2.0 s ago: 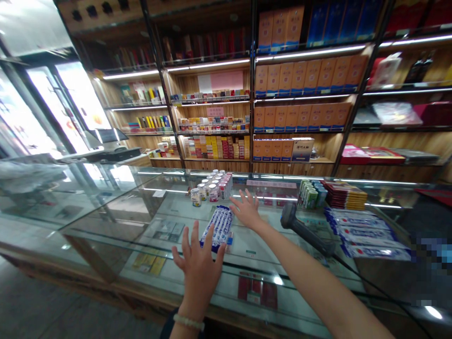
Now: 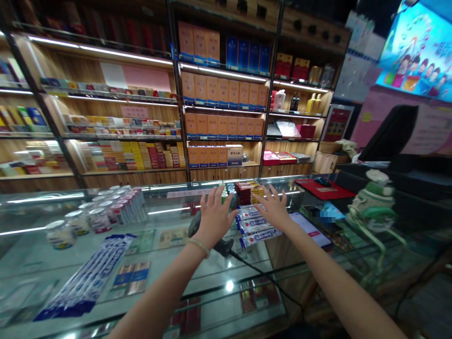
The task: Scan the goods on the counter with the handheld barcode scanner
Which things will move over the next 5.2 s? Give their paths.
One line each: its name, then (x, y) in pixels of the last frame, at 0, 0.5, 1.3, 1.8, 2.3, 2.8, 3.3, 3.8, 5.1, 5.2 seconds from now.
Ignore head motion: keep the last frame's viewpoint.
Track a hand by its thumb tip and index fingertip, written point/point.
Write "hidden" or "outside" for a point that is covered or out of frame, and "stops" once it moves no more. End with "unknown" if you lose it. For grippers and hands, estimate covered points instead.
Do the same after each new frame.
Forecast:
long blue and white packet: (248, 209) (248, 209) (254, 207) (253, 207) (218, 201) (199, 205) stops
left hand: (235, 210)/(233, 195) (247, 213)/(244, 200) (245, 218)/(242, 215) (241, 213)/(240, 214) (202, 202)/(203, 203) (180, 205)/(180, 206) (180, 205)/(181, 207) (182, 206)/(185, 207) (185, 213)/(189, 205) (182, 211)/(186, 203)
right hand: (255, 204)/(253, 195) (264, 207)/(262, 199) (266, 214)/(265, 209) (268, 206)/(267, 208) (235, 197)/(235, 199) (214, 201)/(214, 202) (213, 208)/(212, 197) (214, 208)/(213, 200) (211, 206)/(214, 210) (212, 201)/(215, 205)

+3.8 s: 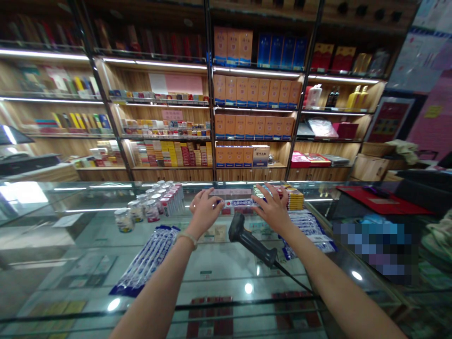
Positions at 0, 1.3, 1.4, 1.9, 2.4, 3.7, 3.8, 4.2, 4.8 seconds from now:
black handheld barcode scanner: (249, 240) (249, 240) (249, 240) (249, 240) (246, 240) (247, 227) (249, 225) (247, 223) (248, 234)
long blue and white packet: (239, 202) (238, 206) (237, 203) (221, 198) (220, 199) (218, 196) stops
left hand: (222, 202)/(223, 203) (226, 209)/(229, 202) (222, 207)/(226, 199) (208, 201)/(212, 194) stops
right hand: (253, 207)/(251, 198) (249, 204)/(252, 209) (251, 200)/(253, 204) (236, 229)/(248, 216) (237, 244)/(247, 227) (235, 234)/(240, 229) (236, 232)/(241, 225) (239, 229)/(247, 220) (238, 237)/(250, 223)

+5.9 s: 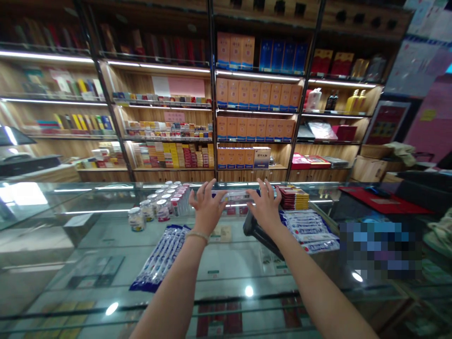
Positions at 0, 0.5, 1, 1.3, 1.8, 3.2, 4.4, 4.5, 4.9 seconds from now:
long blue and white packet: (237, 196) (241, 199) (239, 198) (242, 200) (241, 198) (175, 260) (181, 250) stops
left hand: (225, 202)/(227, 194) (232, 202)/(228, 203) (224, 199)/(222, 199) (225, 199)/(222, 201) (223, 199)/(221, 200) (163, 289)/(161, 301) (162, 278)/(164, 266) (166, 272)/(164, 258) (182, 251)/(177, 235)
right hand: (250, 203)/(248, 192) (253, 199)/(252, 197) (257, 199)/(257, 198) (262, 196)/(261, 199) (264, 193)/(261, 195) (189, 235)/(189, 234) (186, 233)/(184, 227) (185, 231)/(183, 223) (192, 229)/(189, 214)

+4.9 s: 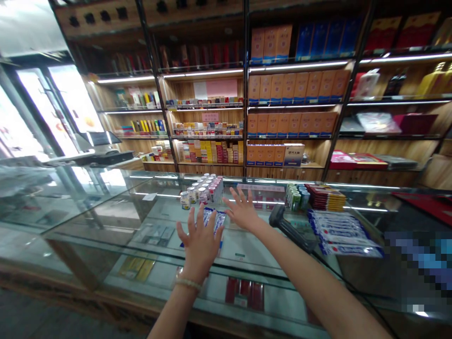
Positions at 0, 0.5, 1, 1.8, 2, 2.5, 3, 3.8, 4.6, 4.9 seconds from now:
long blue and white packet: (335, 219) (335, 219) (335, 219) (335, 219) (335, 219) (335, 219) (331, 212) (277, 191) (274, 198) (270, 194)
left hand: (219, 225)/(215, 212) (245, 211)/(240, 198) (284, 208)/(281, 194) (331, 218)/(329, 205) (331, 229)/(327, 222) (327, 230)/(326, 230) (317, 210)/(314, 212) (264, 188)/(264, 187) (261, 197)/(262, 192) (256, 194)/(258, 189)
right hand: (225, 211)/(223, 199) (260, 203)/(258, 190) (312, 202)/(308, 190) (359, 220)/(354, 208) (366, 231)/(360, 223) (367, 235)/(360, 234) (361, 215)/(358, 218) (298, 189)/(295, 192) (291, 194)/(289, 198) (286, 192)/(284, 192)

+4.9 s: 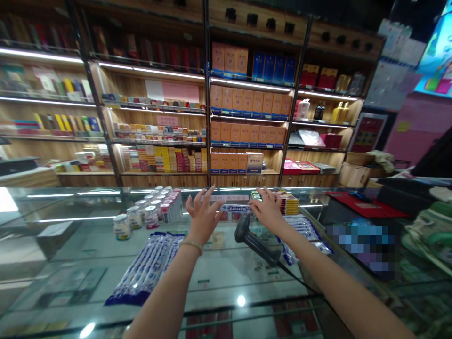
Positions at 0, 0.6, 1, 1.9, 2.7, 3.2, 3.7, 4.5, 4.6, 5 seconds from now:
black handheld barcode scanner: (254, 241) (249, 239) (246, 238) (246, 236) (260, 219) (265, 226) (262, 225) (249, 229) (249, 229) (256, 242)
long blue and white packet: (236, 208) (229, 206) (228, 206) (227, 198) (228, 203) (234, 205) (231, 206) (230, 204) stops
left hand: (220, 211)/(223, 205) (215, 211)/(216, 206) (216, 213)/(217, 207) (218, 209)/(217, 213) (219, 210)/(218, 216) (220, 212)/(219, 217) (219, 212)/(218, 218) (218, 210)/(217, 214) (218, 209)/(218, 213) (218, 206)/(217, 209)
right hand: (251, 205)/(249, 205) (241, 243)/(252, 224) (239, 244)/(249, 227) (245, 243)/(251, 227) (256, 225)/(253, 211) (258, 232)/(255, 218) (256, 231)/(255, 216) (241, 236)/(251, 220) (237, 236)/(251, 218) (240, 198)/(243, 187)

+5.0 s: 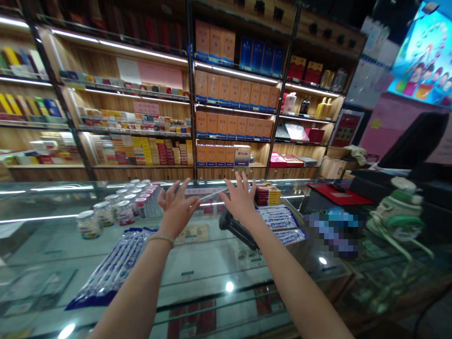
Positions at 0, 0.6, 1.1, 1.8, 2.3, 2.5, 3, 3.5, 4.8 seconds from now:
long blue and white packet: (210, 197) (210, 201) (212, 198) (197, 210) (155, 262) (145, 269) (140, 271) (141, 269) hidden
left hand: (200, 201)/(199, 203) (200, 203)/(201, 199) (199, 204)/(197, 198) (183, 223)/(175, 219) (146, 289)/(132, 295) (135, 300)/(126, 301) (132, 300)/(121, 304) (132, 299)/(124, 281) (189, 230)/(182, 214)
right hand: (222, 192)/(226, 181) (222, 202)/(225, 202) (225, 199)/(227, 192) (220, 197)/(218, 199) (176, 228)/(177, 228) (166, 234)/(167, 231) (161, 239)/(161, 236) (161, 237)/(159, 233) (205, 210)/(202, 198)

